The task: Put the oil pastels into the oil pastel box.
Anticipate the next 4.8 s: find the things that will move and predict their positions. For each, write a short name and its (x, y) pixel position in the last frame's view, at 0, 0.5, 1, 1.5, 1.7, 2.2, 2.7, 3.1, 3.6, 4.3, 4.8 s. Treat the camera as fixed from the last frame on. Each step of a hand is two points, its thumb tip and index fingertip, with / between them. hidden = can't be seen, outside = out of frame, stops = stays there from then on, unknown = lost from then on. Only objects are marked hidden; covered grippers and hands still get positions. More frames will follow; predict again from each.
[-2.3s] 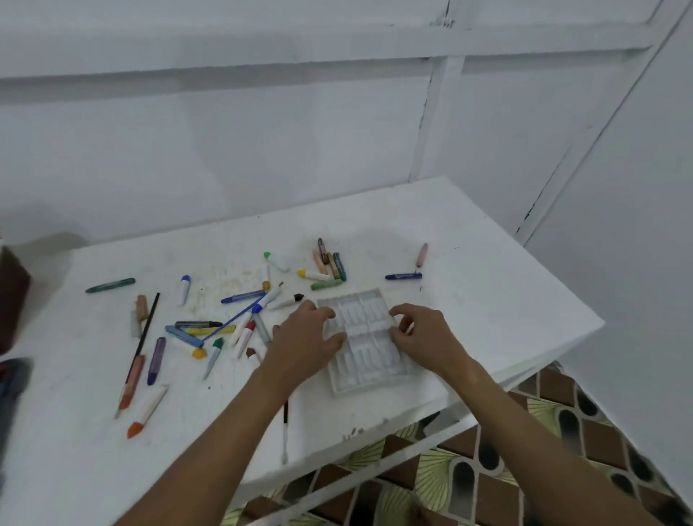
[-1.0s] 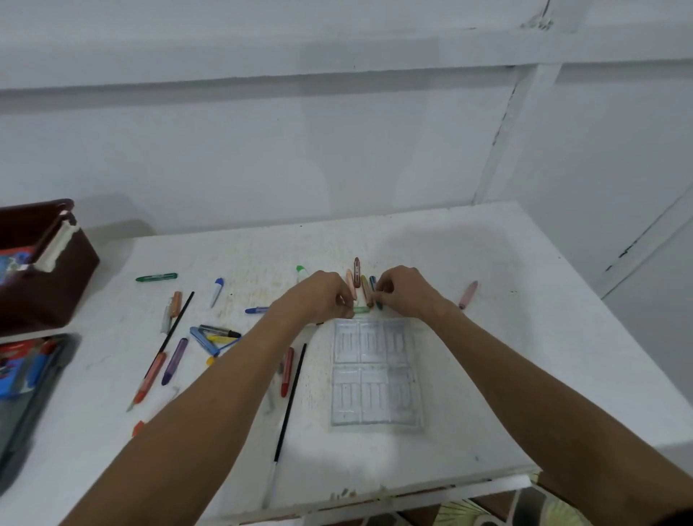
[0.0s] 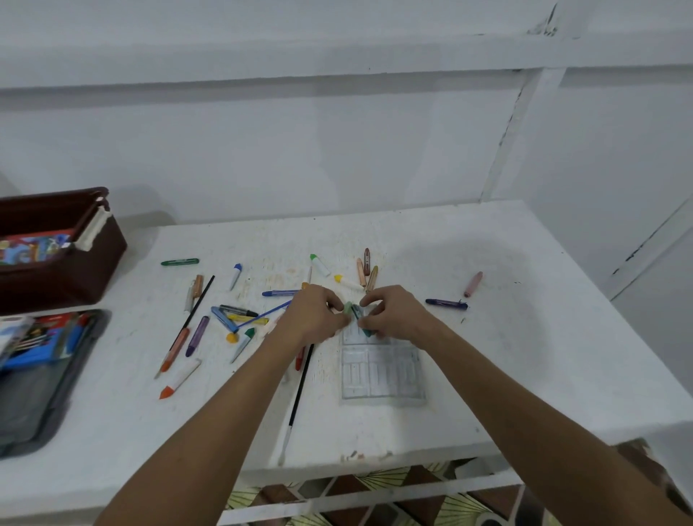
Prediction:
light green oil pastel: (349, 310) (344, 324) stops
teal oil pastel: (362, 320) (355, 326) stops
peach oil pastel: (361, 272) (361, 272) (361, 272) (361, 272) (361, 272) (360, 271) (352, 257) (356, 317) (362, 324) stops
ochre oil pastel: (372, 278) (372, 278) (372, 278) (372, 278) (372, 278) (373, 280) (375, 282) (370, 320) (369, 322) stops
left hand: (350, 313)/(341, 309) (345, 318)/(343, 320) (347, 323)/(350, 309) (344, 306)/(344, 304) (350, 276)/(343, 271) (365, 271)/(354, 277) (353, 263)/(348, 259) (362, 319)/(353, 314) (360, 317)/(363, 312) (362, 329)/(358, 332) (367, 311)/(363, 302)
right hand: (358, 322)/(361, 305) (358, 324)/(353, 313) (346, 325)/(341, 304) (349, 324)/(351, 305) (371, 285)/(376, 277) (373, 283)/(381, 287) (375, 284)/(376, 285) (366, 315)/(371, 313) (369, 320)/(362, 312) (371, 332)/(363, 315) (384, 316)/(381, 301)

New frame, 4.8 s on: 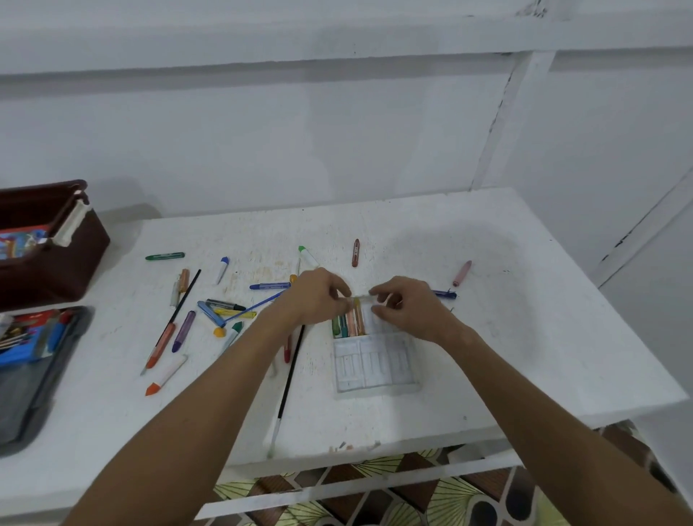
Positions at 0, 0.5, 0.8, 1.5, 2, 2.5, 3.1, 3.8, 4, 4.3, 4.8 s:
brown oil pastel: (355, 253) (357, 249) (363, 256) (362, 309) (364, 314) stops
dark blue oil pastel: (444, 294) (434, 290) (425, 285) (376, 310) stops
red oil pastel: (289, 338) (289, 338) (289, 338) (289, 338) (289, 338) (289, 338) (289, 338) (289, 338) (289, 338) (294, 351) (304, 328)
pink oil pastel: (462, 273) (462, 273) (462, 273) (462, 273) (462, 273) (462, 273) (462, 273) (462, 273) (463, 277) (465, 273) (426, 276)
left hand: (356, 302)/(352, 293) (363, 258)/(355, 254) (359, 263)/(355, 247) (374, 314)/(367, 313) (366, 310)/(373, 313) (370, 315)/(370, 304) (363, 322)/(365, 317) (287, 317)/(284, 312) (293, 323)/(287, 324) (295, 327)/(285, 332) (305, 308)/(301, 322)
right hand: (372, 306)/(370, 291) (433, 293)/(433, 283) (431, 286)/(429, 290) (372, 307)/(374, 295) (376, 314)/(370, 304) (378, 316)/(370, 303) (378, 321)/(369, 306) (442, 289)/(445, 278) (455, 282)/(463, 270) (450, 277)/(460, 270) (423, 289)/(424, 280)

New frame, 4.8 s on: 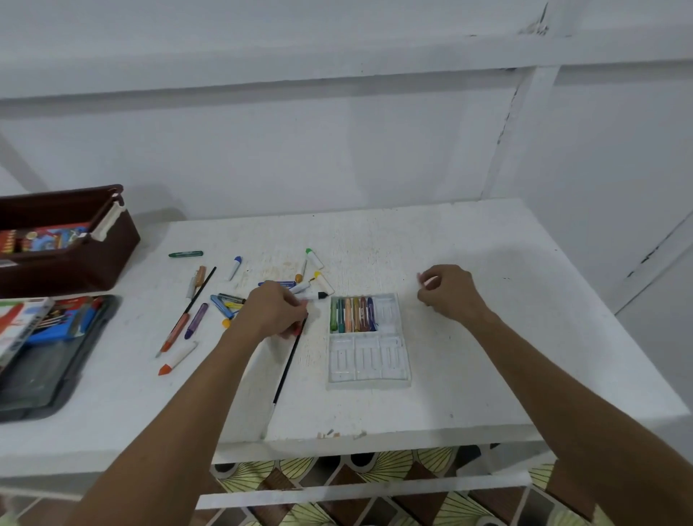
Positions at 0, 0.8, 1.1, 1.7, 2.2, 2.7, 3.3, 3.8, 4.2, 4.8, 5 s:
red oil pastel: (299, 319) (375, 319) (378, 314) (377, 311) (374, 320) hidden hidden hidden (372, 314) stops
pink oil pastel: (424, 280) (387, 315) (388, 315) (387, 314) (383, 319) hidden hidden hidden (379, 313) stops
purple oil pastel: (196, 321) (196, 321) (196, 321) (196, 321) (196, 321) (196, 321) (195, 317) (229, 302) (328, 328) (326, 355) (327, 361)
gray oil pastel: (284, 316) (284, 316) (284, 316) (284, 316) (284, 316) (283, 312) (281, 306) (299, 298) (392, 309) (387, 314) (387, 315)
left hand: (305, 303)/(301, 317) (381, 300)/(378, 311) (383, 310)/(378, 304) (383, 313)/(378, 284) (365, 315)/(363, 317) (300, 307)/(301, 295) (191, 325)/(185, 335) (224, 306)/(219, 326) (324, 336)/(310, 353) (333, 365)/(331, 339) (330, 354)/(332, 345)
right hand: (419, 291)/(421, 283) (386, 312)/(389, 303) (385, 317)/(384, 309) (383, 320)/(384, 300) (378, 322)/(377, 305) (329, 319)/(329, 302) (281, 312)/(290, 301) (305, 309)/(309, 304) (394, 316)/(398, 316) (387, 312)/(389, 307) (388, 312)/(387, 304)

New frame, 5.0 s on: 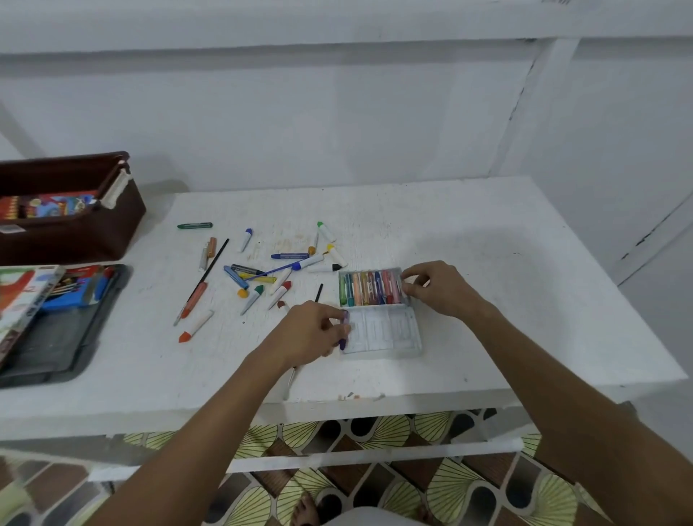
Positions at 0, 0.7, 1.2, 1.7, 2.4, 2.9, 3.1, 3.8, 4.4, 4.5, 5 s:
red-orange oil pastel: hidden hidden hidden hidden (193, 293) (170, 290) (161, 289) (323, 279) (346, 319) (348, 324) (347, 327)
pale gray-white oil pastel: (204, 258) (204, 258) (204, 258) (204, 258) (204, 258) (199, 254) (198, 252) (342, 280) (359, 324) (359, 324) (354, 327)
left hand: (349, 322)/(349, 314) (352, 332)/(349, 308) (353, 333)/(349, 309) (223, 293)/(221, 286) (200, 299)/(191, 301) (169, 295)/(169, 311) (159, 294)/(162, 305) (324, 291)/(320, 298) (352, 315)/(349, 316) (350, 312)/(350, 321) (350, 324)/(352, 312)
right hand: (404, 283)/(401, 276) (398, 282)/(395, 274) (395, 288)/(395, 269) (282, 297)/(280, 284) (239, 271)/(243, 274) (190, 258)/(205, 253) (203, 261)/(207, 254) (348, 295)/(354, 303) (357, 319)/(361, 327) (361, 314)/(357, 320) (353, 328)/(350, 307)

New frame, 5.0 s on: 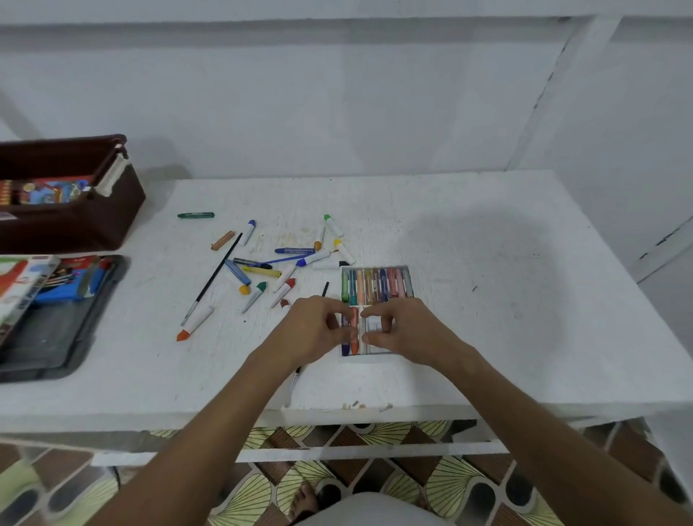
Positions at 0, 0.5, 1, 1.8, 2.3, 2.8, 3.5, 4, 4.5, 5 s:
light orange oil pastel: (223, 240) (223, 240) (223, 240) (230, 238) (275, 252) (366, 317) (371, 332) stops
yellow oil pastel: (260, 271) (260, 271) (260, 271) (252, 267) (297, 264) (377, 317) (381, 332) (380, 332) (375, 338) (375, 338)
left hand: (358, 328)/(360, 315) (353, 326)/(345, 324) (258, 278)/(257, 271) (224, 232)/(219, 248) (271, 245)/(269, 263) (369, 314)/(364, 313) (375, 321)/(379, 313) (373, 327)/(372, 331) (354, 310)/(352, 302) (215, 265)/(230, 257)
right hand: (361, 333)/(357, 309) (361, 336)/(361, 314) (301, 281)/(302, 270) (264, 271)/(268, 264) (313, 274)/(310, 277) (383, 326)/(385, 325) (383, 330)/(375, 310) (383, 332)/(378, 320) (369, 315)/(364, 304) (315, 271)/(312, 263)

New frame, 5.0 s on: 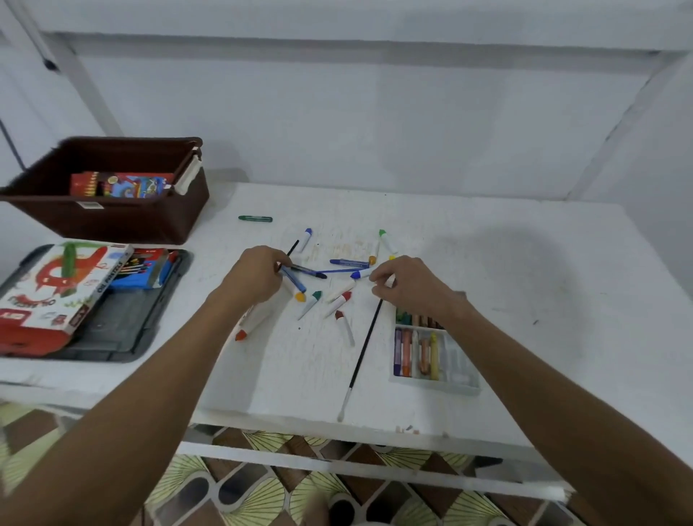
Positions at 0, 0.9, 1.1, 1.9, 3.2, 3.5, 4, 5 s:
light blue oil pastel: (293, 279) (280, 273) (279, 255) (442, 345) (442, 357) (442, 356) (441, 356) (466, 338)
black oil pastel: (309, 271) (302, 267) (304, 246) (460, 356) (453, 361) (454, 360) (454, 358) (475, 337)
blue paintbrush: (338, 270) (338, 270) (338, 270) (338, 270) (338, 270) (338, 270) (338, 270) (342, 308)
left hand: (275, 269)/(288, 263) (264, 267)/(270, 264) (256, 256)/(262, 254) (442, 354)/(436, 348) (451, 352)/(451, 330) (451, 354)/(448, 329) (450, 359)/(444, 332) (378, 324)/(386, 306)
right hand: (374, 286)/(370, 278) (305, 271)/(305, 267) (306, 249)/(305, 244) (453, 351)/(458, 334) (450, 365)/(444, 349) (451, 373)/(443, 346) (453, 370)/(444, 345) (471, 338)/(467, 315)

